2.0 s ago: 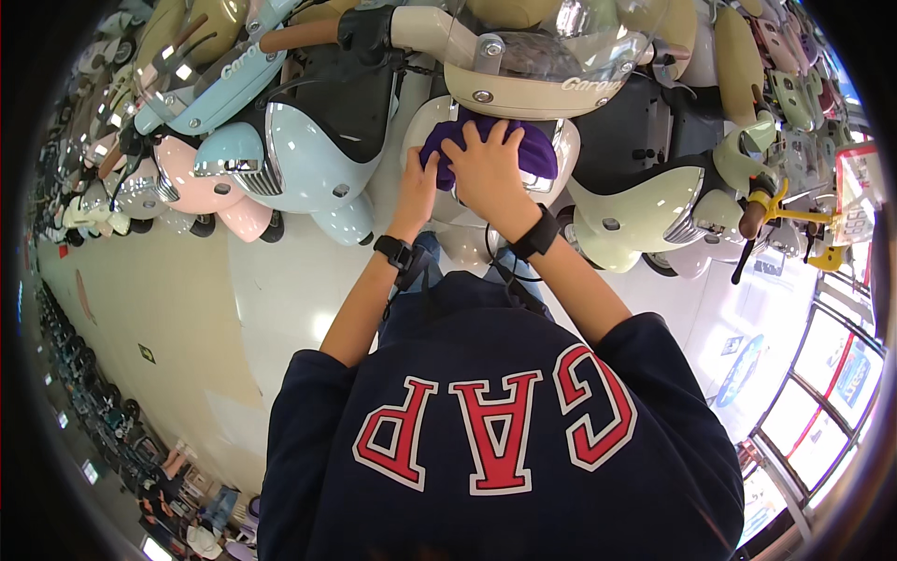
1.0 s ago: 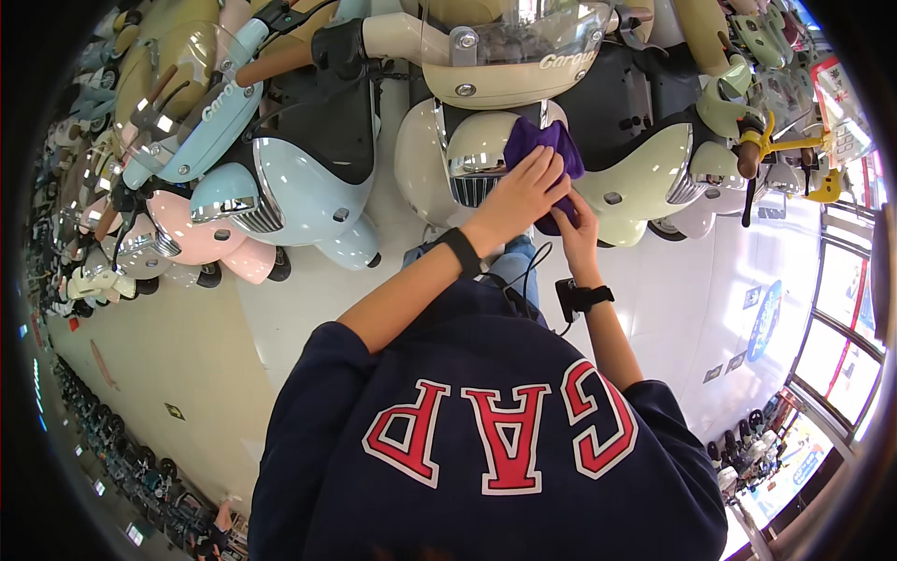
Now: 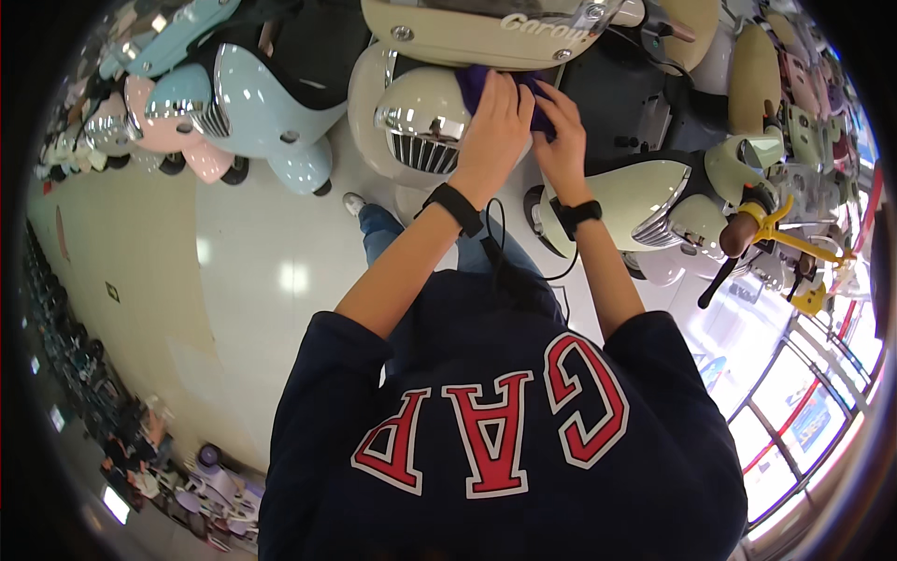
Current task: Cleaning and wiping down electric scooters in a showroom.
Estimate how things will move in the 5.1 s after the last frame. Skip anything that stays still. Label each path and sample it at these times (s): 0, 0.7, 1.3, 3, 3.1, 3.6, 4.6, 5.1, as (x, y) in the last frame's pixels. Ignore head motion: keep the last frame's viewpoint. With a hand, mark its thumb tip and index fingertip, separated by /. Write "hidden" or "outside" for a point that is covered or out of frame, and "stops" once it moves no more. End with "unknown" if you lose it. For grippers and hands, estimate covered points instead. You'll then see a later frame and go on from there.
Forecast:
purple cleaning cloth: (509, 98) (490, 167) (444, 155) (385, 144) (382, 139) (377, 121) (421, 175) (460, 179)
left hand: (517, 120)/(519, 83) (474, 190)/(489, 166) (429, 185)/(434, 161) (391, 170)/(360, 140) (388, 165)/(360, 133) (374, 145)/(354, 124) (434, 192)/(413, 174) (456, 199)/(464, 185)
right hand: (537, 128)/(534, 97) (501, 192)/(498, 176) (441, 189)/(443, 166) (389, 169)/(373, 147) (387, 163)/(372, 140) (362, 141)/(349, 115) (439, 191)/(416, 178) (486, 202)/(477, 189)

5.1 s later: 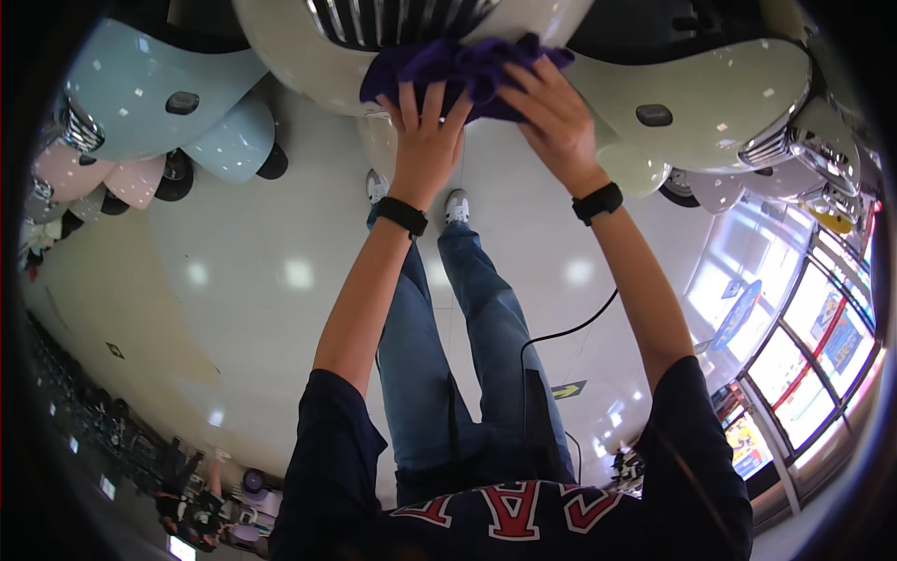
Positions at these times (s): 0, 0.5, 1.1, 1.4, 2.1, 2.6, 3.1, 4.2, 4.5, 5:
purple cleaning cloth: (460, 79) (511, 81) (527, 60) (520, 66) (384, 135) (395, 149) (379, 134) (403, 146) (409, 153) (427, 134)
left hand: (458, 120)/(470, 88) (497, 115)/(527, 94) (518, 94)/(566, 77) (513, 102)/(546, 80) (372, 152)/(369, 115) (408, 174)/(397, 139) (381, 149)/(363, 127) (420, 171)/(413, 134) (416, 184)/(421, 146) (427, 159)/(446, 122)
right hand: (518, 109)/(500, 84) (494, 111)/(499, 93) (537, 129)/(552, 95) (516, 104)/(525, 77) (408, 154)/(389, 124) (430, 170)/(417, 140) (385, 144)/(367, 120) (441, 174)/(430, 146) (451, 182)/(441, 156) (470, 125)/(472, 106)

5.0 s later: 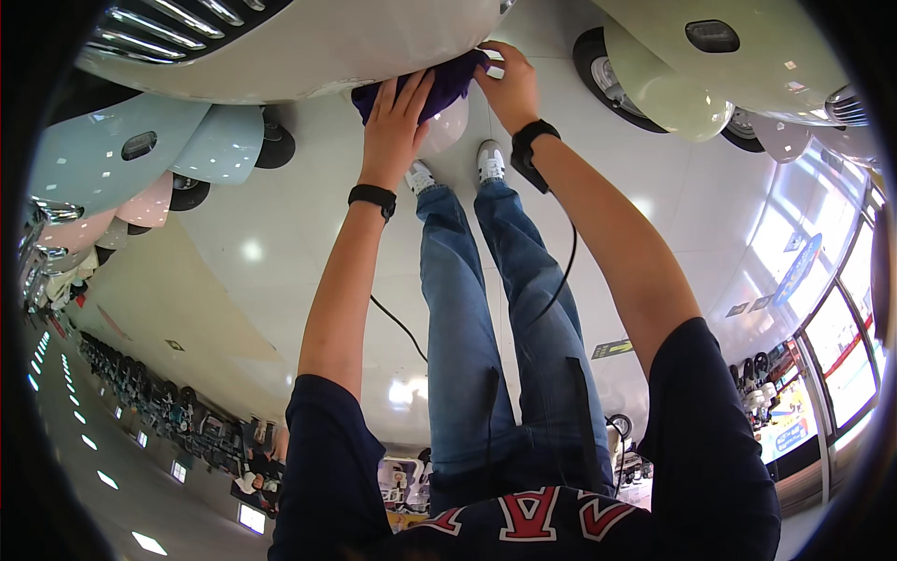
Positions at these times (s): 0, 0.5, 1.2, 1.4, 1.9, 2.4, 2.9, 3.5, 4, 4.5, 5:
purple cleaning cloth: (421, 90) (420, 109) (401, 100) (407, 103) (438, 171) (474, 188) (539, 222) (672, 239) (814, 184) (803, 82) (808, 94)
left hand: (427, 118)/(437, 72) (422, 140)/(436, 106) (395, 125)/(387, 95) (405, 135)/(398, 107) (420, 197)/(413, 169) (445, 216)/(446, 185) (502, 248)/(516, 213) (644, 259)/(647, 227) (776, 199)/(803, 173) (765, 101)/(783, 88) (764, 105)/(782, 88)
right hand: (475, 69)/(473, 45) (456, 124)/(471, 85) (436, 99)/(447, 54) (444, 113)/(458, 70) (462, 181)/(461, 144) (489, 206)/(492, 171) (548, 240)/(568, 185) (682, 248)/(692, 222) (814, 196)/(839, 187) (815, 102)/(826, 82) (825, 115)/(829, 102)

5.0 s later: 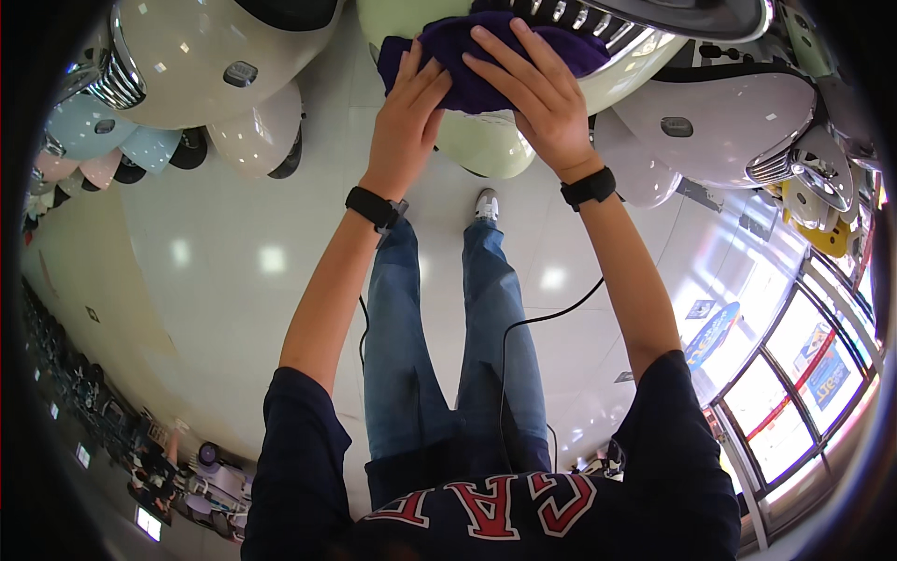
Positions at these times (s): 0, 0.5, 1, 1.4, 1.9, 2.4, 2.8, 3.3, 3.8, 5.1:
purple cleaning cloth: (484, 63) (546, 66) (560, 57) (517, 118) (612, 91) (585, 72) (634, 48) (590, 70) (487, 67) (405, 45)
left hand: (441, 101)/(452, 74) (482, 90)/(512, 71) (499, 81)/(528, 68) (454, 149)/(479, 134) (503, 86)/(566, 73) (556, 89)/(598, 84) (640, 58)/(672, 37) (581, 90)/(625, 78) (403, 95)/(422, 78) (382, 76)/(376, 52)
right hand: (515, 75)/(478, 49) (585, 87)/(560, 65) (606, 73)/(595, 48) (557, 146)/(531, 126) (647, 119)/(658, 95) (608, 111)/(618, 61) (689, 56)/(713, 3) (627, 102)/(646, 56) (519, 95)/(488, 62) (388, 57)/(361, 29)

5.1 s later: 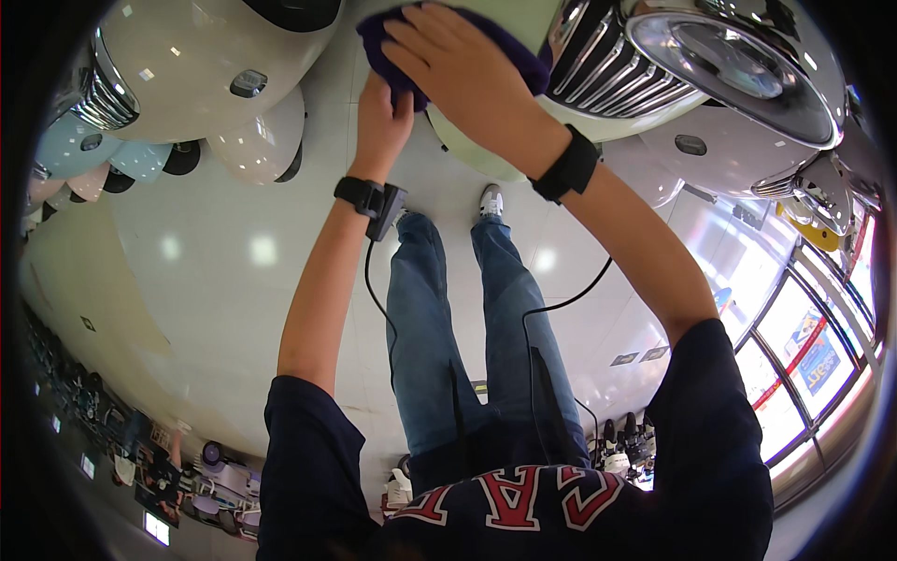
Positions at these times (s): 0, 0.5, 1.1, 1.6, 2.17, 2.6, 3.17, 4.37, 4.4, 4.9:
purple cleaning cloth: (442, 53) outside (490, 99) (529, 123) (520, 150) (509, 156) (524, 147) (480, 207) (478, 219) (521, 229)
left hand: (409, 82)/(402, 56) (440, 5)/outside (441, 118)/(448, 77) (497, 134)/(519, 115) (502, 161)/(524, 146) (496, 168)/(518, 149) (495, 156)/(521, 137) (456, 213)/(468, 208) (453, 220)/(465, 215) (490, 223)/(514, 209)
right hand: (428, 70)/(401, 38) outside (525, 125)/(494, 103) (576, 151)/(559, 135) (555, 163)/(539, 152) (534, 177)/(526, 160) (544, 162)/(541, 140) (500, 204)/(497, 186) (496, 214)/(491, 197) (542, 247)/(548, 226)

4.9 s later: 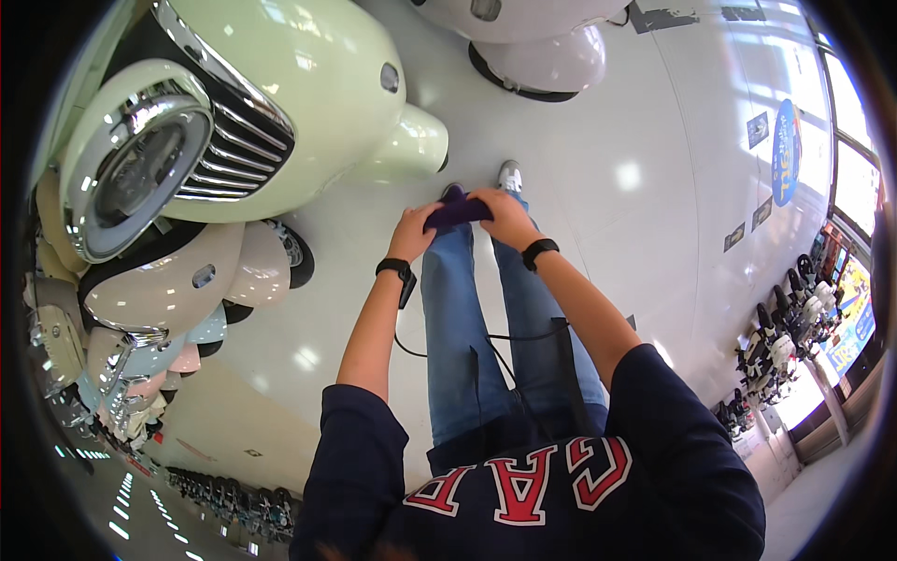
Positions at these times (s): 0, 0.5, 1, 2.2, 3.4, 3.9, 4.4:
purple cleaning cloth: (457, 213) (549, 168) (664, 118) hidden hidden hidden hidden
left hand: (433, 226)/(445, 199) (520, 181)/(532, 163) (643, 144)/(650, 121) unknown
right hand: (486, 215)/(474, 195) (577, 170)/(567, 148) (682, 122)/(674, 98) unknown

